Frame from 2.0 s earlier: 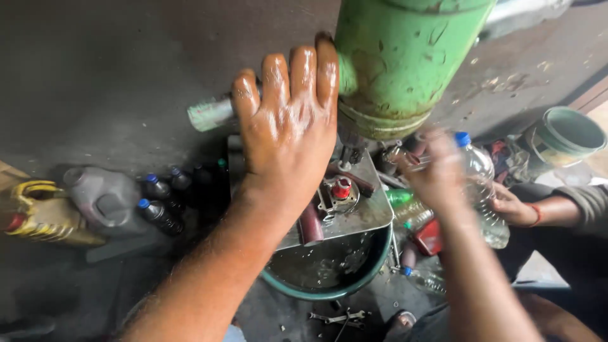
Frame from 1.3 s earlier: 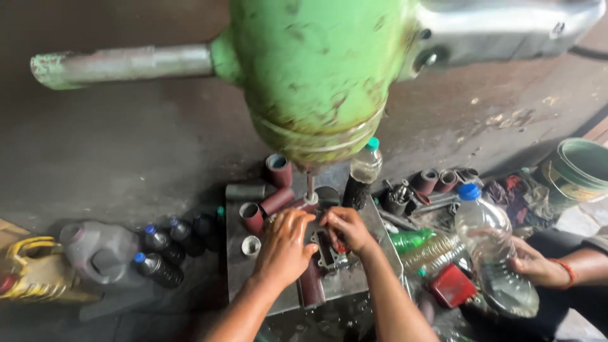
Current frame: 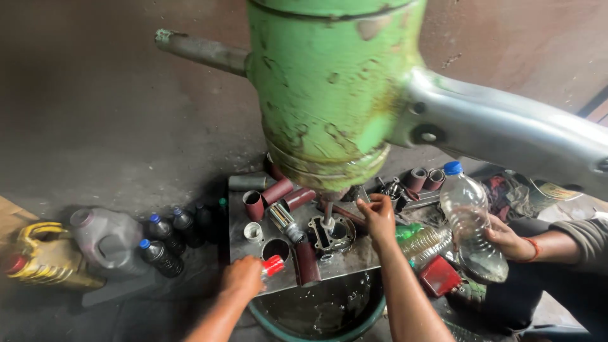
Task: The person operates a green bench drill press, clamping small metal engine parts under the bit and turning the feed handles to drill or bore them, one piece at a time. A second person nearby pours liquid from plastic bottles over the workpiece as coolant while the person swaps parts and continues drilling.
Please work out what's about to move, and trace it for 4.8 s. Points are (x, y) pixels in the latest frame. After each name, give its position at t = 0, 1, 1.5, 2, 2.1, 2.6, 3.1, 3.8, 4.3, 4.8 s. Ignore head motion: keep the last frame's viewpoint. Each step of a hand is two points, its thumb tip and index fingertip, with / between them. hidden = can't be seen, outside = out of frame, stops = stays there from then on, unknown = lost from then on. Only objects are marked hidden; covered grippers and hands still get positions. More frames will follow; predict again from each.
red-topped honing tool: (264, 272) (253, 260) stops
green-capped bottle of dark liquid: (334, 193) (416, 268) (469, 248) (475, 243) (473, 241) (433, 247) (426, 257) (485, 252) (482, 249) (472, 253)
small silver piston: (253, 232) (253, 232) (253, 232) (253, 232) (253, 232) (277, 227) (302, 222) (338, 222) (332, 218) (334, 224)
left hand: (258, 280)/(259, 268) (327, 219)/(330, 218) (322, 221)/(322, 219) (322, 221)/(322, 219) (316, 223)/(317, 223) (265, 214)/(259, 210) (302, 232)/(300, 214) (329, 232)/(337, 215) (325, 208)/(331, 207) (340, 215)/(330, 216)
right hand: (358, 200)/(368, 197) (395, 248)/(402, 241) (419, 253)/(418, 251) (420, 256)/(418, 251) (418, 256)/(417, 250) (396, 268)/(416, 247) (385, 262)/(392, 242) (405, 246)/(403, 240) (407, 243)/(405, 237) (410, 249)/(410, 242)

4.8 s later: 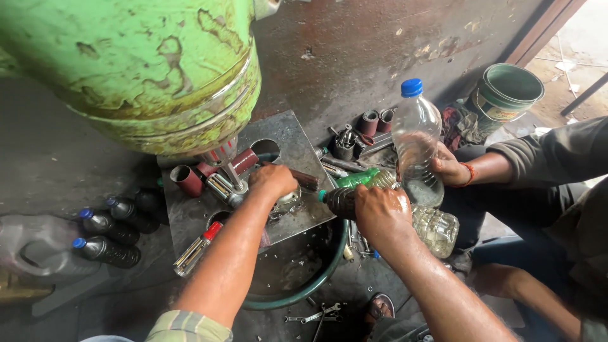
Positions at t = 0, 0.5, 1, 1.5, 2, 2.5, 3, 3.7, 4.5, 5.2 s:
red-topped honing tool: (197, 250) (197, 250) (197, 250) (197, 250) (197, 250) (197, 250) (197, 250) (197, 250) (231, 223) (284, 198)
green-capped bottle of dark liquid: (391, 215) (435, 237) (368, 186) (369, 181) (363, 179) (354, 165) (312, 133) (318, 126) (295, 137) (295, 137)
small silver piston: (286, 195) (286, 191) (286, 186) (288, 194) hidden hidden hidden hidden (186, 213) (186, 213)
left hand: (298, 184)/(288, 186) (328, 189)/(321, 186) (294, 191)/(295, 172) (301, 211)/(295, 203) (293, 224)/(287, 208) (300, 229)/(293, 213) (293, 242)/(287, 225) (228, 208)/(225, 202) (248, 236)/(234, 225) (297, 203)/(286, 181)
right hand: (367, 208)/(367, 201) (398, 227)/(400, 215) (354, 201)/(369, 176) (352, 199)/(370, 172) (351, 198)/(370, 178) (342, 184)/(366, 154) (301, 142)/(320, 122) (321, 147)/(336, 127) (319, 192)/(333, 168) (338, 181)/(350, 157)

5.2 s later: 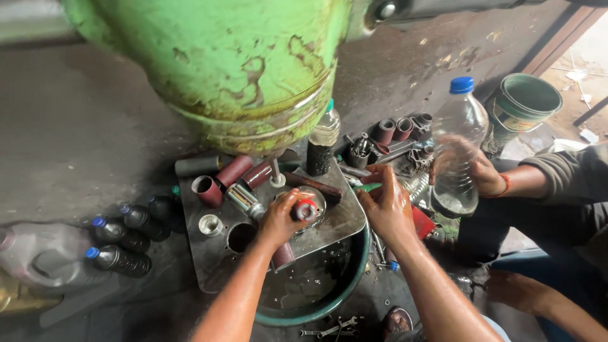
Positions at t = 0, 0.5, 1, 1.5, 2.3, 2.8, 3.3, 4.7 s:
green drill with side handles: (242, 52) (242, 52) (242, 52) (242, 52) (242, 52) (270, 3) (297, 54) (297, 73)
red-topped honing tool: (304, 210) (292, 194) (303, 195) hidden hidden (241, 214) stops
left hand: (312, 214)/(302, 192) (319, 209)/(305, 176) (326, 211)/(313, 186) (325, 218)/(310, 188) (296, 160)/(300, 153) (305, 122)/(273, 89) (314, 169)/(306, 134) (197, 76)/(199, 61)
right hand: (357, 192)/(369, 168) (301, 196)/(314, 182) (309, 200)/(306, 184) (305, 200)/(301, 183) (333, 206)/(323, 193) (337, 163)/(330, 155) (361, 117)/(385, 33) (405, 74)/(409, 3)

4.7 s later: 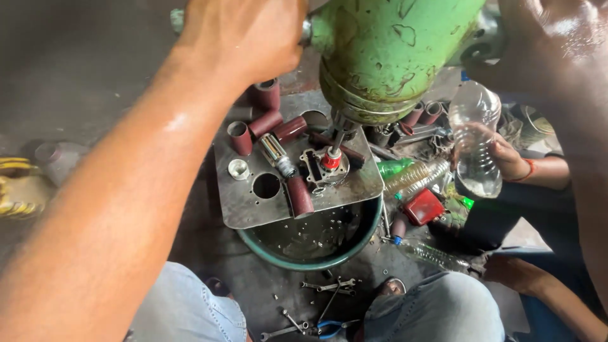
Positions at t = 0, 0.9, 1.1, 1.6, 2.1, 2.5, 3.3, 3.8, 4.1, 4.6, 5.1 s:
green drill with side handles: (389, 48) (385, 51) (384, 53) (378, 56) (376, 58) (381, 53) (396, 55) (397, 61) (383, 65) (371, 68) (377, 62)
left hand: (279, 35)/(283, 20) (283, 44)/(286, 31) (284, 51)/(284, 38) (284, 65)/(283, 46) (278, 66)/(276, 50) (280, 56)/(279, 41) (281, 50)/(282, 37) (283, 75)/(282, 54) (286, 87)/(276, 61) (276, 87)/(273, 64) (274, 76)/(274, 73)
right hand: (467, 64)/outside (470, 59)/(479, 10) (470, 61)/(477, 9) (460, 67)/(472, 8) (466, 58)/(461, 9) (467, 59)/outside (464, 63)/(478, 9) (455, 74)/(467, 21) (446, 76)/(459, 42) (441, 91)/(453, 52) (439, 77)/(445, 37)

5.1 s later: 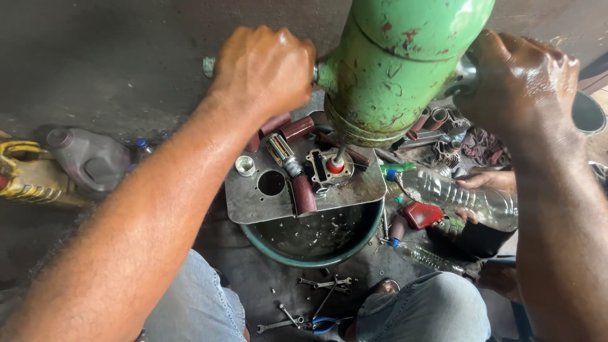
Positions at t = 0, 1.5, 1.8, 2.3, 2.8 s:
green drill with side handles: (394, 62) (392, 59) (391, 63) (390, 67) (411, 72)
left hand: (290, 70)/(290, 66) (292, 61)/(289, 31) (293, 65)/(290, 34) (292, 77)/(291, 58) (309, 97)/(303, 103)
right hand: (457, 80)/(467, 39) (487, 71)/(502, 46) (483, 76)/(495, 49) (465, 90)/(481, 57) (450, 62)/(468, 46)

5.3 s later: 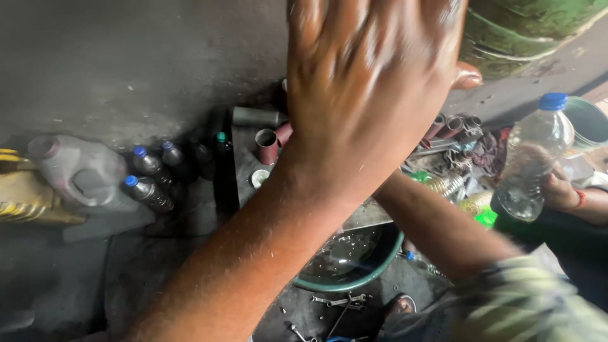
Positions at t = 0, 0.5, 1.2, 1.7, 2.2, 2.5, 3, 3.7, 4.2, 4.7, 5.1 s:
red-topped honing tool: hidden (366, 173) (301, 215) (374, 219) (370, 214) (349, 211) (344, 202) (343, 224) (338, 227) (298, 215) (326, 216)
maroon sandpaper sleeve: (316, 137) (316, 137) hidden hidden (338, 198) (387, 252) (370, 221) (376, 235) (368, 238) (320, 225) (346, 220)
right hand: (346, 166)/(336, 147) (378, 159)/(380, 151) (345, 215)/(345, 209) (386, 189)/(379, 193) (375, 189)/(373, 187) (351, 190)/(348, 185) (375, 178)/(346, 182) (350, 194)/(359, 192) (347, 191)/(356, 196) (328, 228)/(330, 221) (360, 220)/(357, 210)

